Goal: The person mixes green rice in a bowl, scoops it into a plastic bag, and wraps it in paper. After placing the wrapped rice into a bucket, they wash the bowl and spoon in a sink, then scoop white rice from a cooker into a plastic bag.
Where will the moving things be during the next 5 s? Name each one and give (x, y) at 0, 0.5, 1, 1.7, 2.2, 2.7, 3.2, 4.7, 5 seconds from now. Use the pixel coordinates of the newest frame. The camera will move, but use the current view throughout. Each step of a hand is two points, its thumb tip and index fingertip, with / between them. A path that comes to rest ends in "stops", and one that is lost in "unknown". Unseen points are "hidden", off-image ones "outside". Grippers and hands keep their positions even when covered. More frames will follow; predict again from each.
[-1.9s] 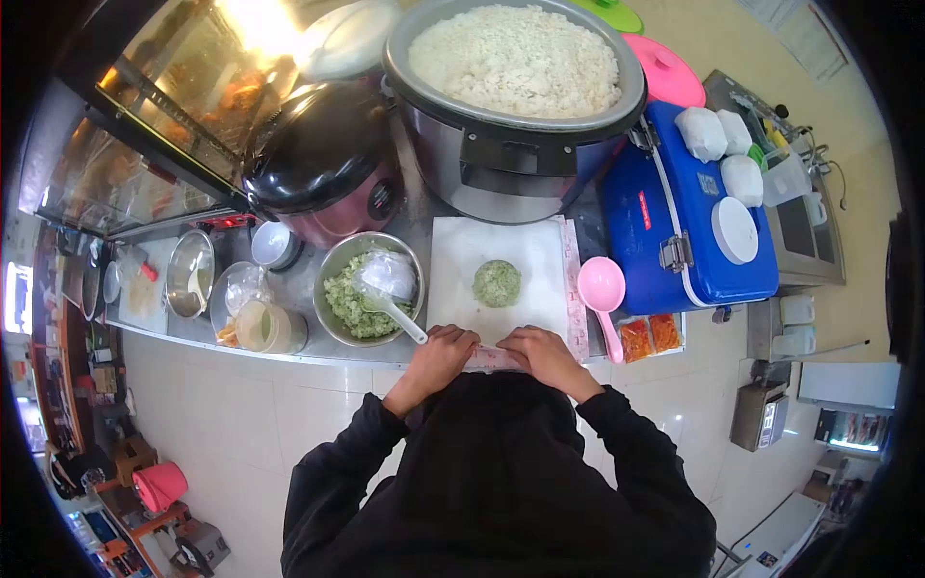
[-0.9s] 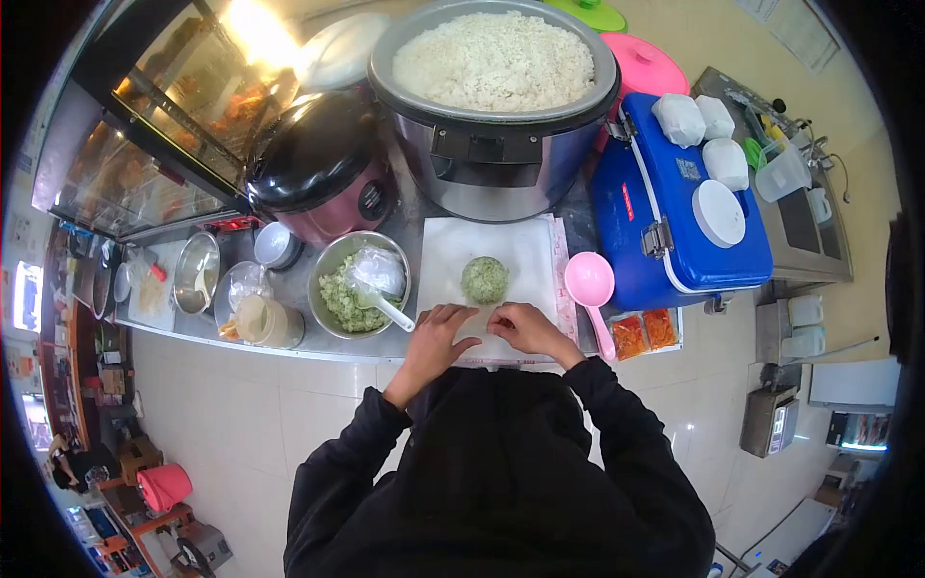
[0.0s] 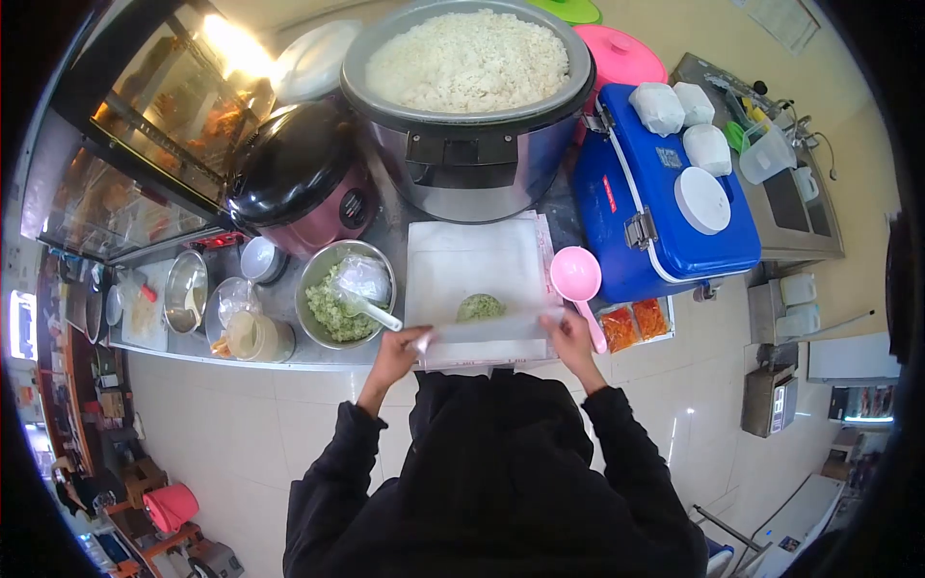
white wrapping paper sheet: (481, 309) (479, 308) (475, 305) (477, 311) (477, 329) (479, 325) (481, 317) (575, 283) (628, 291)
left hand: (437, 344)/(438, 336) (413, 302)/(421, 318) (448, 264)/(444, 244) (479, 357)/(490, 331) (470, 349)/(476, 337) (475, 343)/(476, 319) (449, 330)/(450, 323) (558, 314)/(592, 278) (612, 312)/(599, 247)
right hand: (541, 325)/(541, 321) (491, 345)/(475, 327) (488, 324)/(476, 309) (492, 291)/(481, 288) (493, 339)/(480, 316) (502, 343)/(491, 322) (522, 321)/(518, 309) (545, 309)/(597, 255) (582, 313)/(637, 258)

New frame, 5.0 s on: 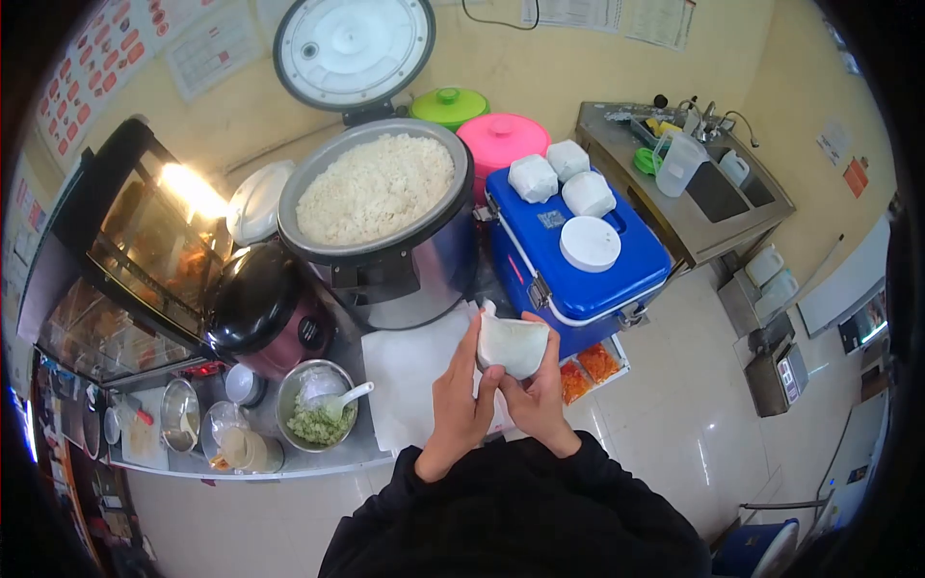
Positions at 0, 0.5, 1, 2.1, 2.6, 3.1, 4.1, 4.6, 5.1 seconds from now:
white wrapping paper sheet: (510, 345) (543, 214) (547, 210) (537, 211) stops
small plastic-lined white bowl: (322, 387) (322, 387) (322, 387) (277, 459) (285, 460) (275, 450) (286, 414) (270, 428) (285, 448)
white plastic rice paddle: (345, 399) (345, 399) (345, 399) (312, 373) (311, 392) (319, 422) (298, 406) (298, 379) (341, 409)
round white lid: (590, 243) (578, 239) (611, 244) (603, 247) stops
left hand: (502, 366)/(477, 319) (543, 205)/(530, 205) (545, 202)/(522, 200) (291, 489)/(263, 455) (306, 478)/(300, 462) (289, 474)/(298, 464) (314, 424)/(270, 412) (300, 437)/(253, 414) (307, 458)/(294, 442)
right hand: (488, 374)/(523, 316) (555, 245)/(588, 185) (590, 247)/(614, 221) (337, 374)/(323, 367) (321, 389)/(318, 388) (327, 427)/(327, 421) (324, 418)/(309, 403) (324, 387)/(315, 379) (356, 432)/(357, 422)

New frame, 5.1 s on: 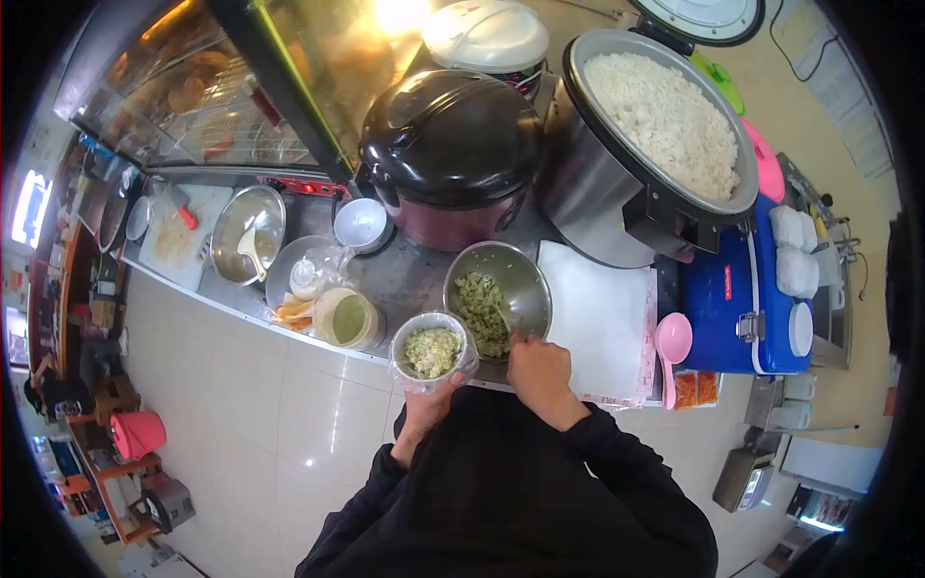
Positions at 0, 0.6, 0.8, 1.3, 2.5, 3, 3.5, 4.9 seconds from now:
small plastic-lined white bowl: (432, 351) (405, 346) (398, 338) (419, 335) (457, 314) (435, 342) (405, 340) (452, 319)
white plastic rice paddle: (507, 321) (499, 312) (505, 313) (483, 331) (489, 321) (510, 286) (471, 326) (501, 294)
left hand: (459, 376)/(438, 342) (427, 368)/(410, 336) (416, 361)/(410, 327) (438, 360)/(424, 326) (481, 349)/(450, 282) (461, 375)/(423, 310) (415, 369)/(410, 324) (480, 347)/(431, 287)
right hand: (517, 356)/(519, 344) (527, 342)/(522, 324) (520, 329)/(521, 327) (473, 361)/(471, 345) (528, 350)/(509, 326) (539, 318)/(532, 297) (500, 342)/(486, 327) (532, 328)/(529, 304)

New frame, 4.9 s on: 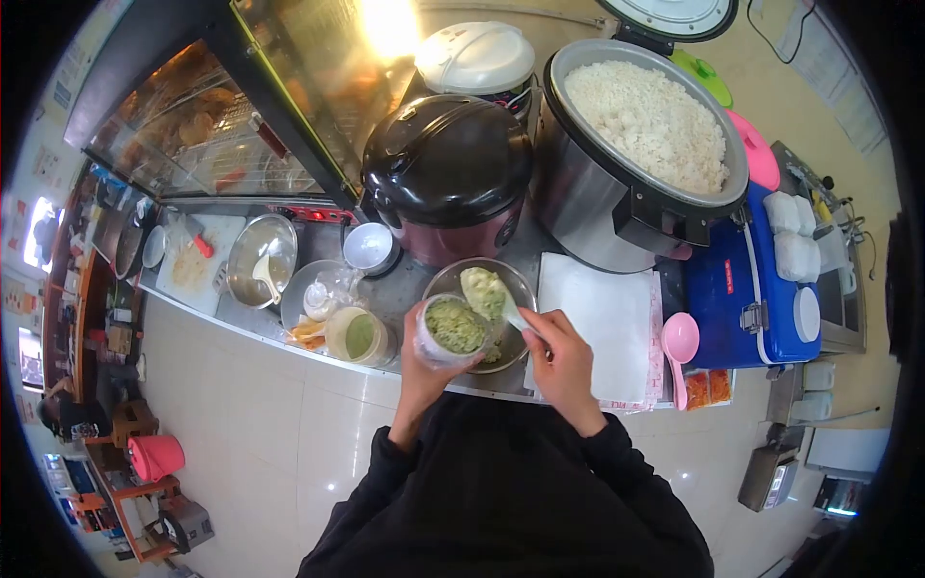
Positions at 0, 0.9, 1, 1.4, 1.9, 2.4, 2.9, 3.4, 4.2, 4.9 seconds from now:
molded green rice ball: hidden hidden hidden (429, 353) (429, 376) (415, 366) (463, 318) (457, 335) (457, 331) (446, 328)
small plastic-lined white bowl: (454, 329) (455, 331) (459, 337) (429, 356) (431, 379) (416, 369) (459, 325) (454, 338) (453, 337) (443, 334)
white plastic rice paddle: (499, 303) (476, 324) (473, 330) (515, 307) (468, 356) (480, 341) (486, 332) (478, 341) (476, 325) (455, 328)
left hand: (482, 356)/(433, 300) (483, 360)/(444, 301) (480, 365)/(443, 306) (459, 385)/(411, 319) (447, 409)/(434, 372) (439, 399)/(408, 337) (487, 353)/(447, 294) (474, 373)/(448, 307) (473, 362)/(437, 304) (467, 356)/(424, 306)
right hand: (530, 334)/(526, 311) (506, 354)/(490, 331) (497, 359)/(481, 337) (547, 329)/(539, 317) (482, 392)/(480, 364) (504, 360)/(504, 346) (519, 362)/(504, 346) (523, 352)/(506, 342) (505, 346)/(484, 329) (484, 351)/(469, 334)

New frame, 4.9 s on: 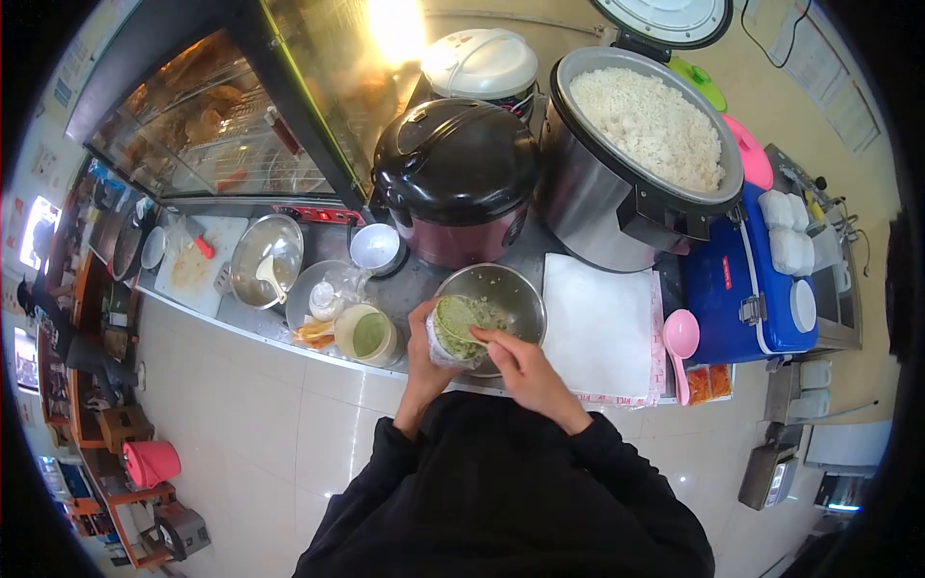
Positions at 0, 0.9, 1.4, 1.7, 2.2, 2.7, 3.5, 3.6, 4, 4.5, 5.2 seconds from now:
molded green rice ball: (458, 324) (639, 343) hidden hidden hidden hidden hidden hidden hidden (607, 341) (607, 341)
small plastic-lined white bowl: (455, 329) (640, 344) (605, 331) (600, 329) (604, 322) (610, 316) (610, 321) (617, 318) (608, 333) (619, 319) (578, 300)
white plastic rice paddle: (467, 324) (503, 335) stops
left hand: (479, 352)/(436, 302) (637, 395)/(611, 332) (598, 414)/(595, 379) (593, 403)/(593, 380) (591, 408)/(594, 379) (587, 399)/(591, 383) (591, 392)/(583, 391) (592, 389)/(584, 389) (591, 394)/(585, 391) (583, 395)/(589, 388) (583, 399)/(586, 388)
right hand: (498, 344)/(482, 329) (666, 332)/(642, 322) (599, 353)/(595, 323) (594, 344)/(596, 316) (595, 345)/(605, 307) (598, 338)/(607, 301) (603, 321)/(606, 297) (611, 311)/(609, 297) (597, 325)/(603, 303) (612, 327)/(609, 300) (576, 321)/(568, 270)

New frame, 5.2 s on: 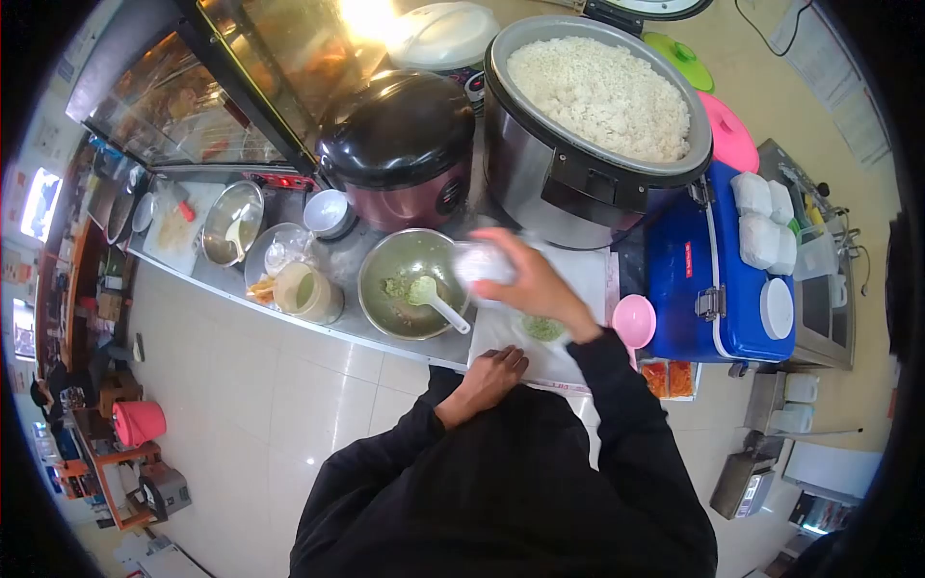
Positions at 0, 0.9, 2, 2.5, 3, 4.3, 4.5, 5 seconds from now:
white wrapping paper sheet: (538, 318) (543, 313) (541, 319) (542, 322) (536, 314) (543, 333) (540, 344) (540, 335)
small plastic-lined white bowl: (483, 267) (426, 273) stops
left hand: (512, 376)/(517, 366) (496, 354)/(512, 326) (488, 320)/(480, 334) (495, 311)/(491, 326) (518, 268)/(518, 247) (500, 353)/(496, 326) (539, 357)/(551, 330) (515, 340)/(519, 335)
right hand: (477, 289)/(478, 236) (557, 377)/(544, 364) (601, 350)/(603, 360) (560, 370)/(552, 352) (553, 349)/(557, 335) (553, 363)/(548, 335) (553, 362)/(553, 339) (584, 347)/(581, 344)

